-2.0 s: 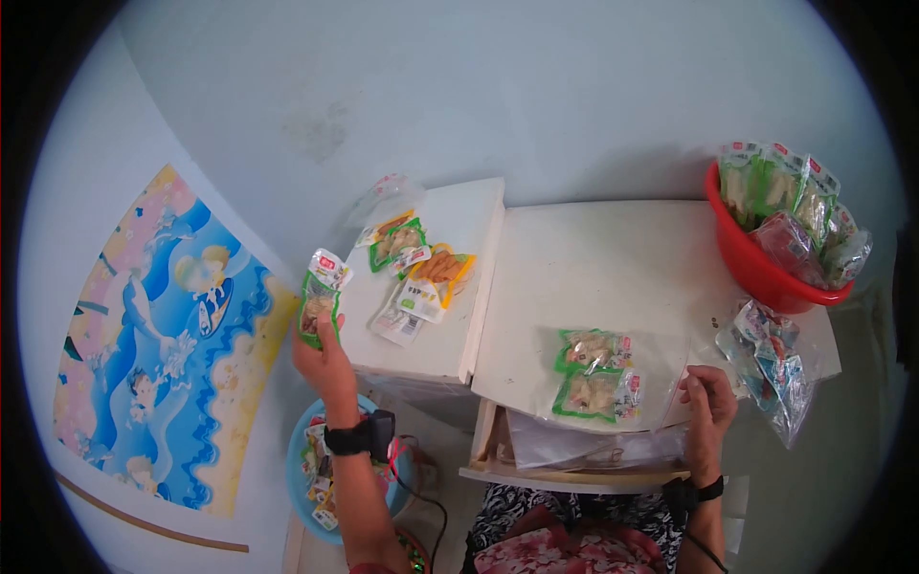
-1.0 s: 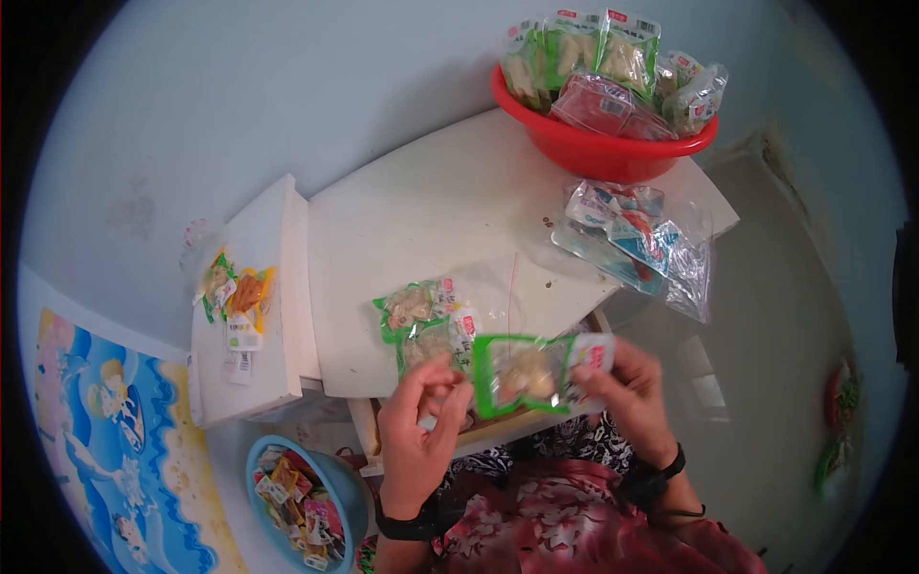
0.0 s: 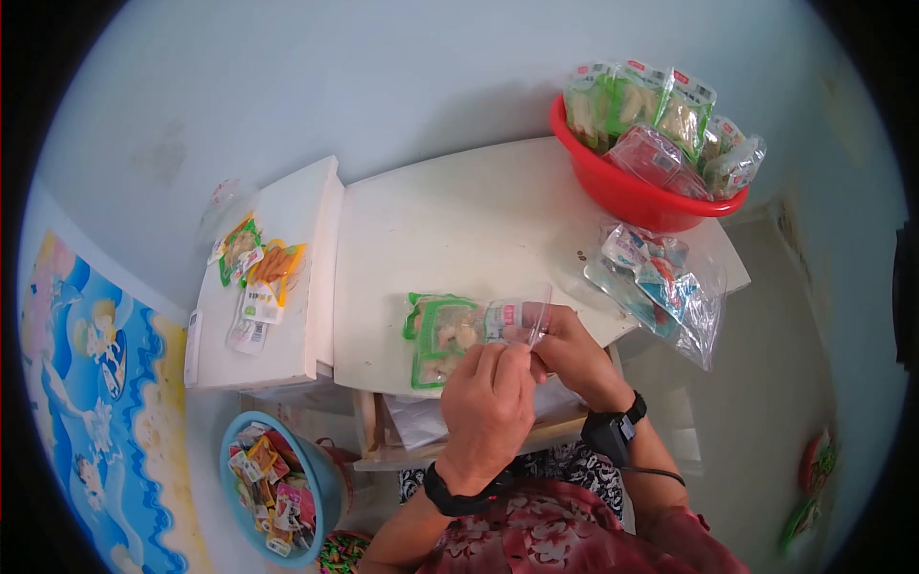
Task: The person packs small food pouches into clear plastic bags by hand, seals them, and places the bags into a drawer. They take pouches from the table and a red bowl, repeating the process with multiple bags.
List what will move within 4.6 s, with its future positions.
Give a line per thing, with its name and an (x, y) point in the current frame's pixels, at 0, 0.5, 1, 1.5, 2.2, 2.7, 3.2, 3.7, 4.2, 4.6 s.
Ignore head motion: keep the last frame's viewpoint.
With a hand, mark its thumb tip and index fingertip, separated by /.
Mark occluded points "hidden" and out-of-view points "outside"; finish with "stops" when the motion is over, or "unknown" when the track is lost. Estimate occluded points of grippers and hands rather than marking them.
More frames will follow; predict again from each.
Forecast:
clear zip bag with green pouches: (471, 339) (460, 330) (451, 338) (459, 335) (454, 335) (458, 334) (458, 334) (469, 328) (449, 340) (439, 349)
green-edged food pouch: (467, 327) (443, 306) (437, 303) (440, 303) (440, 303) (440, 303) (440, 303) (441, 303) (433, 311) (430, 317)
green-edged food pouch: (240, 250) (240, 250) (240, 250) (239, 249) (248, 245) (359, 255) (608, 337) (560, 379) (461, 362) (433, 365)
left hand: (523, 361)/(527, 350) (520, 375)/(522, 363) (436, 378)/(435, 362) (231, 267)/(215, 263) (228, 258)/(217, 247) (309, 317)/(293, 309) (580, 407)/(576, 396) (506, 379)/(501, 366) (516, 391)/(517, 382) (502, 399)/(504, 389)
right hand: (512, 332)/(504, 335) (477, 318)/(475, 320) (541, 339)/(531, 329) (558, 342)/(550, 340) (556, 344)/(548, 342) (483, 395)/(486, 345) (624, 370)/(615, 354) (584, 392)/(572, 390) (498, 369)/(495, 380) (483, 395)/(476, 381)

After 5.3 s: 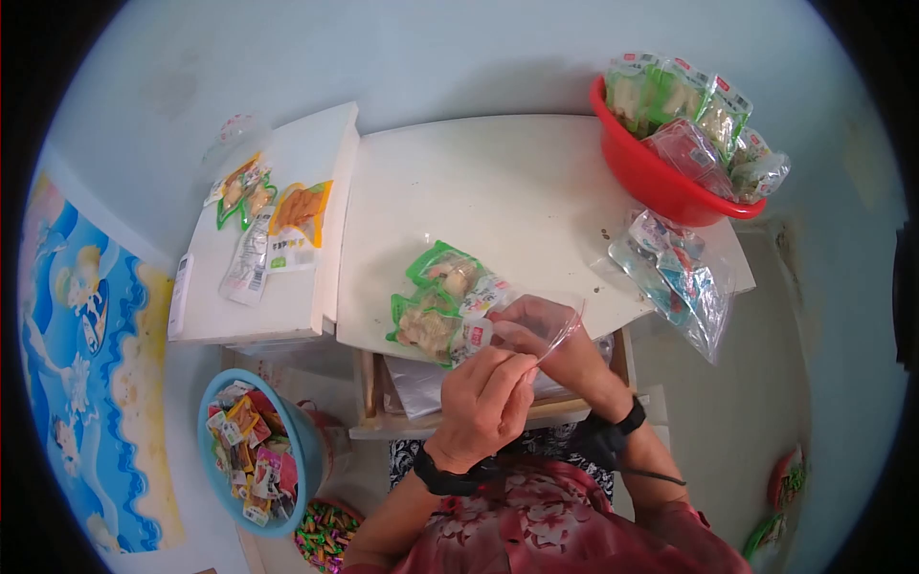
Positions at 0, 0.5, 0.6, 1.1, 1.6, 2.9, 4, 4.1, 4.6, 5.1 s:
clear zip bag with green pouches: (474, 309) (470, 303) (468, 305) (469, 299) (502, 305) (513, 268) (492, 289) (482, 287) (512, 271) (494, 281)
left hand: (527, 371)/(531, 360) (521, 373)/(524, 362) (523, 372)/(526, 364) (513, 360)/(514, 352) (516, 320)/(515, 288) (408, 266)/(419, 247) (474, 326)/(461, 286) (471, 313)/(458, 271) (481, 306)/(467, 254) (433, 263)/(449, 242)
right hand: (502, 330)/(499, 322) (500, 310)/(500, 310) (493, 311)/(495, 314) (515, 306)/(516, 295) (530, 403)/(551, 340) (577, 214)/(580, 162) (508, 334)/(539, 251) (511, 328)/(548, 242) (526, 313)/(528, 230) (563, 246)/(547, 226)

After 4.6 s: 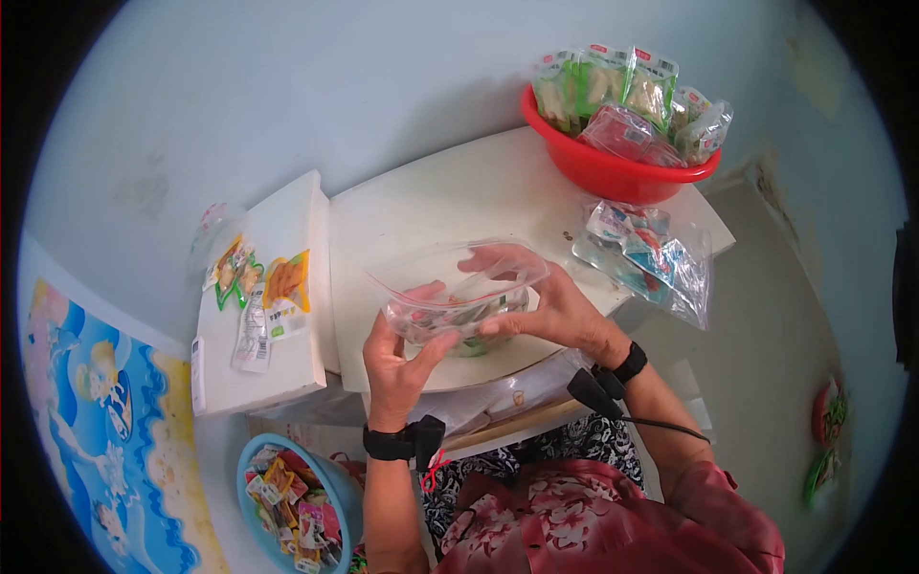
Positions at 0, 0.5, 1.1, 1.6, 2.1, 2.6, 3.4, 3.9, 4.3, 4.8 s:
clear zip bag with green pouches: (459, 298) (447, 310) (435, 322) (435, 321) (440, 319) (441, 323) (451, 309) (463, 314) (463, 321) (455, 315)
left hand: (449, 334)/(427, 291) (399, 306)/(410, 285) (407, 326)/(415, 294) (409, 330)/(418, 300) (405, 324)/(416, 300) (393, 320)/(414, 307) (405, 326)/(389, 288) (412, 325)/(408, 317) (398, 317)/(409, 318) (410, 331)/(413, 337)
right hand: (485, 332)/(474, 257) (502, 264)/(488, 249) (465, 297)/(467, 293) (476, 305)/(470, 302) (491, 285)/(498, 279) (487, 313)/(490, 304) (518, 253)/(507, 238) (503, 336)/(479, 260) (498, 311)/(481, 288) (507, 301)/(496, 324)

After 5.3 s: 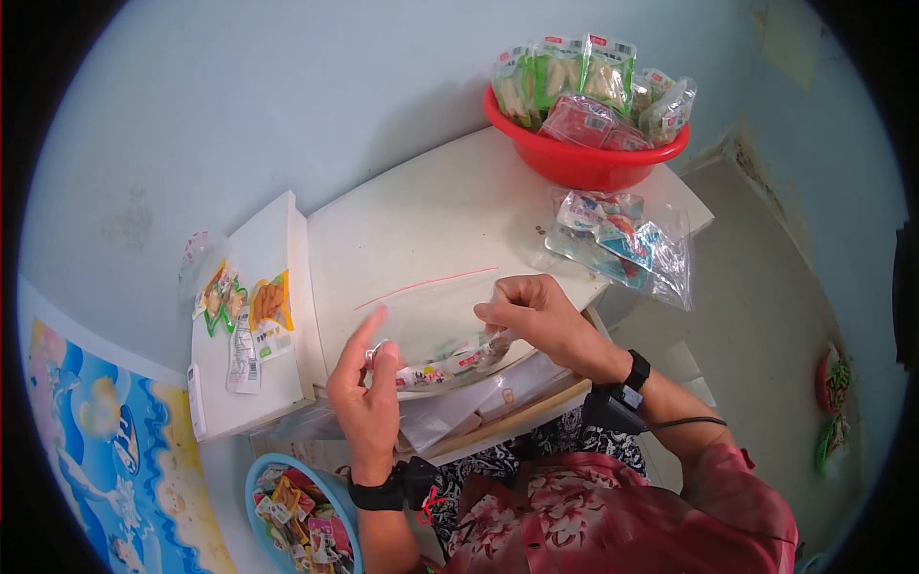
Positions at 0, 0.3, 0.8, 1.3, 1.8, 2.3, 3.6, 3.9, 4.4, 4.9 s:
clear zip bag with green pouches: (438, 337) (440, 342) (442, 355) (445, 354) (442, 354) (438, 354) (647, 46) (641, 75) (626, 84) (630, 91)
left hand: (388, 347)/(380, 316) (402, 360)/(401, 350) (424, 387)/(402, 353) (423, 383)/(409, 349) (416, 376)/(403, 351) (444, 386)/(418, 350) (655, 73)/(620, 48) (646, 93)/(615, 75) (607, 123)/(580, 90) (468, 287)/(462, 263)
right hand: (480, 310)/(503, 331) (485, 317)/(503, 315) (499, 317)/(469, 297) (498, 318)/(476, 306) (507, 373)/(485, 326) (485, 372)/(484, 327) (680, 54)/(667, 47) (669, 80)/(660, 79) (663, 88)/(658, 83) (707, 171)/(703, 161)

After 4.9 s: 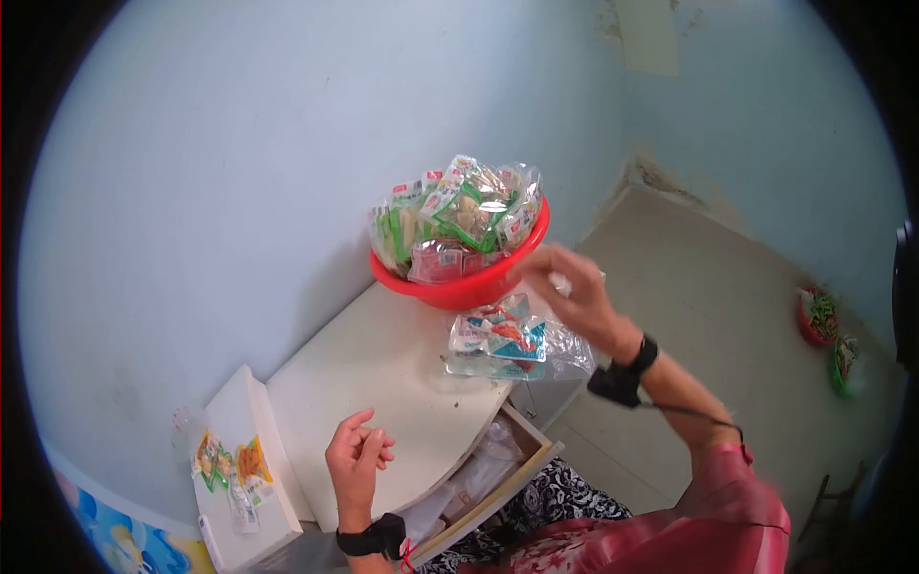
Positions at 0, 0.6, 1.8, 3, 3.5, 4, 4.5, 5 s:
empty clear zip bag: hidden (402, 522) (404, 522) (397, 524) (400, 529) (399, 533) (321, 539) (336, 488)
left hand: (378, 431)/(371, 413) (365, 541)/(361, 530) (382, 540)/(377, 539) (404, 542)/(405, 535) (383, 536)/(371, 531) (378, 545)/(374, 544) (311, 564)/(311, 564) (320, 535)/(325, 535)
right hand: (529, 276)/(522, 271) (487, 499)/(478, 497) (482, 509)/(468, 507) (434, 525)/(437, 516) (456, 498)/(446, 490) (456, 496)/(447, 491) (446, 512)/(440, 505) (403, 511)/(402, 472)

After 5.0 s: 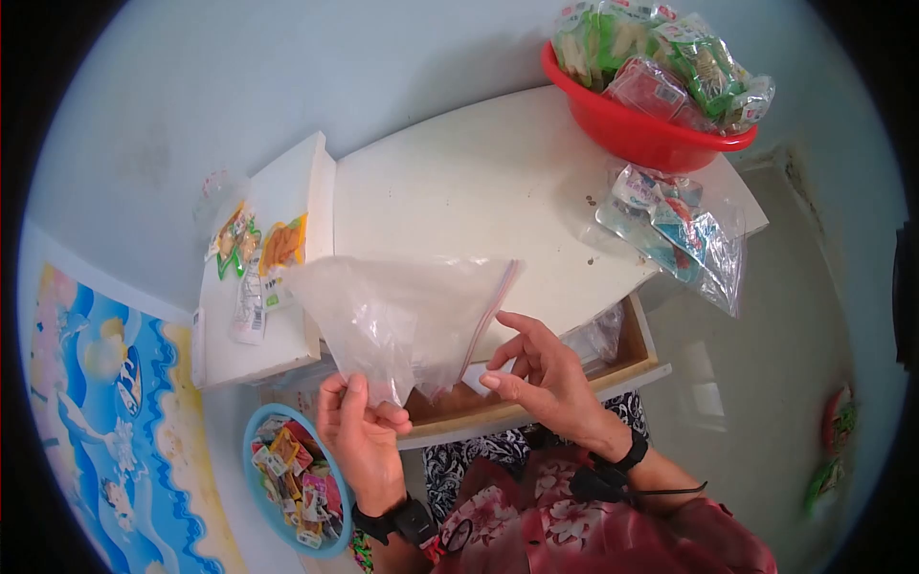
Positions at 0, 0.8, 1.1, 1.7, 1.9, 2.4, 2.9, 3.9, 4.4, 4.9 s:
empty clear zip bag: (402, 316) (466, 283) (494, 280) (414, 270) (374, 291) (386, 321) (175, 238) (247, 150) (242, 141) (217, 149)
left hand: (346, 379)/(351, 380) (379, 340)/(361, 326) (465, 356)/(449, 323) (388, 351)/(399, 326) (345, 347)/(354, 325) (357, 358)/(373, 361) (126, 248)/(140, 255) (218, 156)/(211, 158) (227, 162)/(199, 129) (197, 214)/(181, 193)
right hand: (486, 382)/(499, 323) (546, 328)/(559, 344) (526, 334)/(546, 338) (481, 388)/(478, 369) (510, 349)/(509, 339) (513, 340)/(513, 334) (510, 341)/(508, 337) (511, 339)/(505, 327) (508, 343)/(503, 335) (509, 346)/(503, 337)

